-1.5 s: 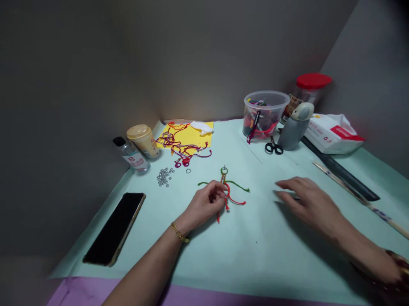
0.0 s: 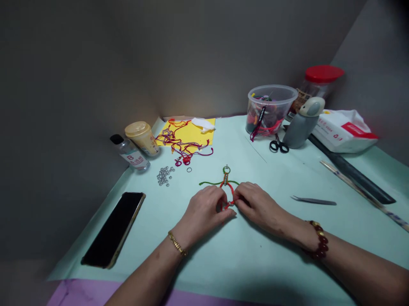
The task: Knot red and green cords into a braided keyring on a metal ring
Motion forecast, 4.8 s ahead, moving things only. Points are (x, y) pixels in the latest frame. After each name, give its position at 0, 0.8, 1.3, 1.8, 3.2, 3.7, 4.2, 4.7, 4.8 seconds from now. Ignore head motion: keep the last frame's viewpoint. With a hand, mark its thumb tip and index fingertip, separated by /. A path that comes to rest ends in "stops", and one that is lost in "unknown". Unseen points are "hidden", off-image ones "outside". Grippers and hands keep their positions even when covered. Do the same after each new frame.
left hand: (230, 210)/(225, 208) (220, 206)/(221, 211) (219, 200)/(220, 204) (218, 198)/(225, 199) (218, 198)/(224, 200) (234, 197)/(236, 195) (229, 190)/(231, 195) (233, 200)/(228, 201) (238, 211)/(227, 209)
right hand: (238, 200)/(238, 205) (235, 202)/(237, 207) (240, 200)/(241, 205) (245, 195)/(245, 200) (246, 195)/(246, 200) (258, 184)/(256, 189) (250, 200)/(252, 207) (247, 188)/(243, 192) (248, 185)/(244, 190)

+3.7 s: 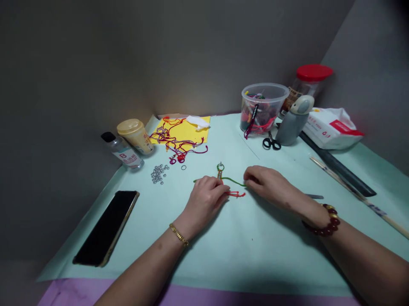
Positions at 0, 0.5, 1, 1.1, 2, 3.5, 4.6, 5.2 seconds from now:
left hand: (227, 194)/(229, 192) (222, 187)/(224, 192) (226, 197)/(221, 198) (231, 207)/(221, 205) (216, 198)/(216, 204) (218, 193)/(214, 200) (214, 192)/(219, 193) (213, 190)/(215, 196)
right hand: (251, 181)/(249, 186) (243, 197)/(245, 204) (240, 185)/(236, 189) (241, 182)/(236, 187) (226, 192)/(227, 196) (225, 192)/(226, 196) (229, 189)/(230, 194) (231, 191)/(229, 195)

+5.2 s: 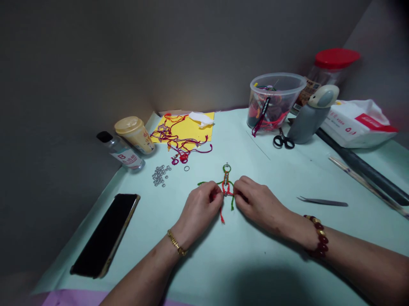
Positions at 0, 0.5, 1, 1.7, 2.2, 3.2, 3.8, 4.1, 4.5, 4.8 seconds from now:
left hand: (219, 195)/(220, 201) (234, 208)/(225, 209) (222, 201)/(224, 206) (228, 191)/(224, 195) (223, 188)/(226, 189) (221, 186)/(226, 188) (224, 185)/(230, 180) (225, 185)/(231, 183) stops
right hand: (239, 196)/(237, 200) (242, 182)/(240, 187) (237, 185)/(236, 191) (231, 184)/(234, 190) (233, 184)/(234, 190) (232, 183)/(235, 188) (231, 183)/(235, 186) (230, 182)/(235, 186) (232, 185)/(233, 187) (234, 185)/(235, 187)

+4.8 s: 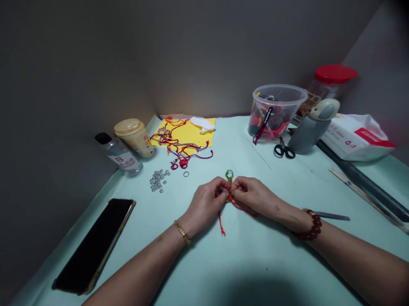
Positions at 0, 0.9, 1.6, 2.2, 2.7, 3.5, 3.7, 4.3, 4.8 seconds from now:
left hand: (226, 193)/(231, 192) (227, 193)/(233, 188) (228, 193)/(232, 185) (231, 205)/(235, 204) (234, 208)/(232, 213) (234, 211)/(235, 216) (220, 193)/(224, 197) (208, 192)/(210, 195) (207, 196)/(207, 202)
right hand: (236, 194)/(236, 196) (234, 193)/(235, 195) (235, 194)/(235, 195) (237, 195)/(236, 192) (238, 190)/(236, 191) (239, 186)/(238, 187) (239, 186)/(237, 187) (227, 200)/(226, 206) (224, 198)/(225, 204)

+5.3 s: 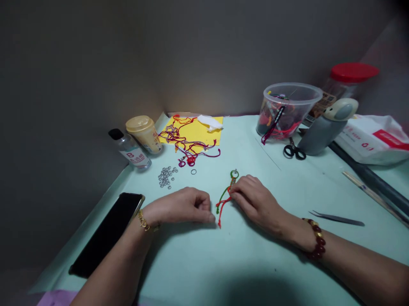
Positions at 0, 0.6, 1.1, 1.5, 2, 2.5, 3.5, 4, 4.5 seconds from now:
left hand: (217, 220)/(208, 220) (224, 205)/(223, 209) (225, 197)/(222, 205) (225, 197)/(223, 204) (222, 198)/(222, 204) (222, 198)/(222, 203) (228, 186)/(227, 194) (227, 188)/(226, 196) (226, 189)/(225, 196)
right hand: (233, 196)/(231, 200) (234, 208)/(237, 217) (227, 213)/(226, 218) (228, 213)/(223, 213) (237, 207)/(236, 212) (230, 213)/(228, 218) (238, 189)/(236, 192) (241, 191)/(235, 192) (238, 189)/(231, 191)

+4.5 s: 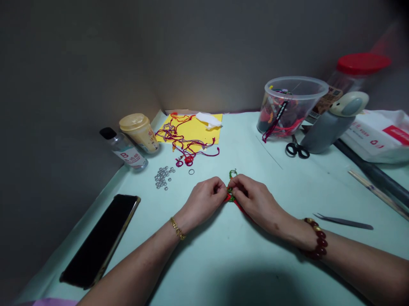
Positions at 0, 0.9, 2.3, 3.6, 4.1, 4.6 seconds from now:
left hand: (226, 190)/(224, 198) (227, 192)/(226, 198) (225, 194)/(226, 197) (223, 186)/(226, 188) stops
right hand: (238, 191)/(231, 193) (236, 191)/(232, 192) (237, 198)/(231, 200) (239, 202)/(233, 205) (244, 189)/(241, 192) (234, 189)/(231, 191)

